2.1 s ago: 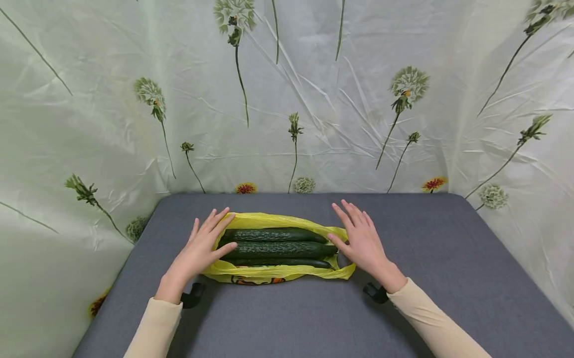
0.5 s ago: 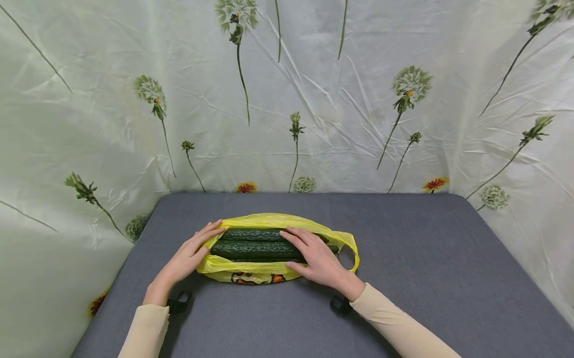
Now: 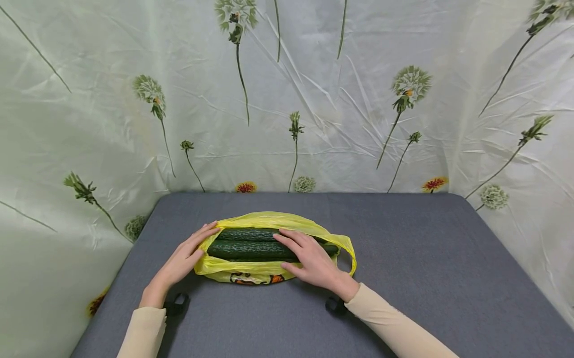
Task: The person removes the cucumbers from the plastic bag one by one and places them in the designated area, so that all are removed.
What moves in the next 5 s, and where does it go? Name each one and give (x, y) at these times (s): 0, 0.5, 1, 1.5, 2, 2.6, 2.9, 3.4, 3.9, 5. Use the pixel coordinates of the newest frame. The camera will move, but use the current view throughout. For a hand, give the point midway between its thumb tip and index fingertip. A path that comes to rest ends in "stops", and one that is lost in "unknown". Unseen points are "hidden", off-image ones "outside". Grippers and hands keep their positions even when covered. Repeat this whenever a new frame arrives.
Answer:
long dark green cucumber: (274, 250) (274, 250) (274, 250) (274, 250) (273, 250) (275, 250) (278, 249) (280, 246) (286, 242) (300, 237)
left hand: (209, 238) (213, 240) (220, 240) (220, 243) unknown
right hand: (273, 252) (264, 254) (260, 253) (256, 254) (257, 251) (259, 251) (260, 250) (263, 248) (274, 242) (296, 237)

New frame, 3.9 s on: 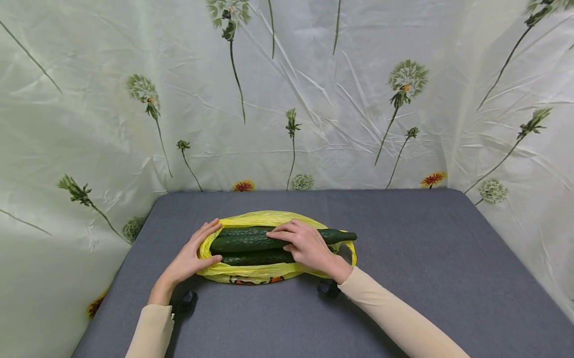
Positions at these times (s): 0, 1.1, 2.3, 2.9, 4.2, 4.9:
long dark green cucumber: (283, 241) (297, 236) (322, 222) (335, 217) (360, 210) (371, 204)
right hand: (272, 241) (294, 235) (317, 224) (330, 218) (355, 209) (365, 201)

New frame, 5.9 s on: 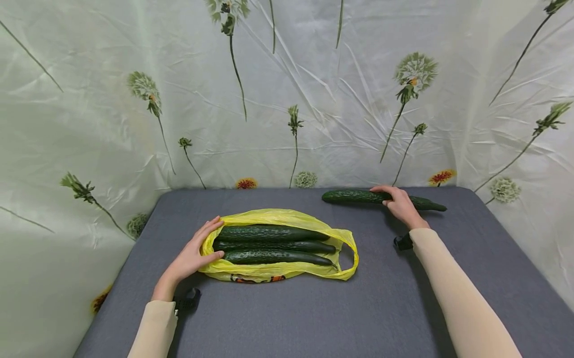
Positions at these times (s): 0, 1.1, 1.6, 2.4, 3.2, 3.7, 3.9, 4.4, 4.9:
right hand: (377, 196) (377, 193) (376, 193) (374, 197) (373, 196) (371, 196) (368, 194) (357, 194) (335, 202)

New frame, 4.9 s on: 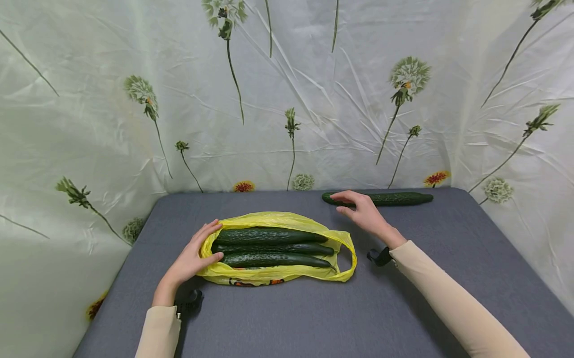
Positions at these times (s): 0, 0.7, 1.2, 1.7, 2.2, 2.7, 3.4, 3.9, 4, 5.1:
shorter dark green cucumber: (271, 237) (271, 237) (271, 237) (271, 237) (271, 237) (269, 237) (269, 239) (268, 239) (267, 238) (285, 233)
right hand: (332, 204) (300, 221) (276, 234) (266, 238) (259, 237) (256, 239) (254, 238) (258, 236) (260, 235) (284, 231)

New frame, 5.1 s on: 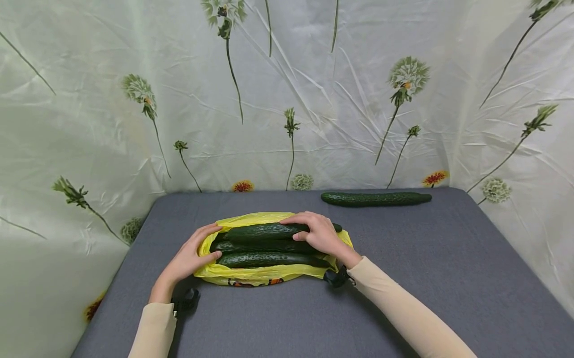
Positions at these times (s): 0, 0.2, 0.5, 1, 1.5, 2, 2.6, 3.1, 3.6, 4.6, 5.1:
shorter dark green cucumber: (284, 233) (290, 230) (298, 228) (306, 226) (315, 223) (324, 221) (336, 221) (345, 220) (353, 220) (371, 216) (381, 215)
right hand: (283, 231) (289, 228) (297, 226) (307, 225) (317, 223) (324, 221) (335, 222) (346, 221) (354, 220) (371, 217) (379, 215)

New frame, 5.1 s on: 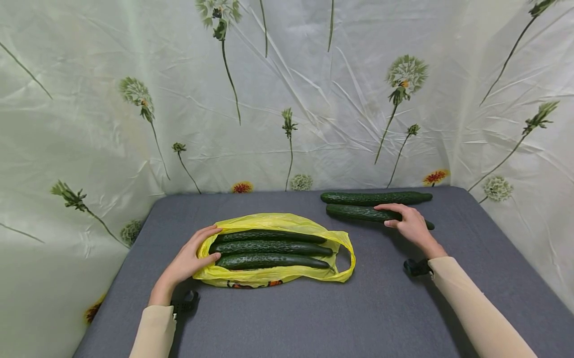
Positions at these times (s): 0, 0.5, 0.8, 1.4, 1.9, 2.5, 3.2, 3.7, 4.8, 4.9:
right hand: (378, 215) (383, 213) (385, 211) (388, 208) (389, 208) (387, 211) (384, 208) (371, 208) (336, 217) (332, 220)

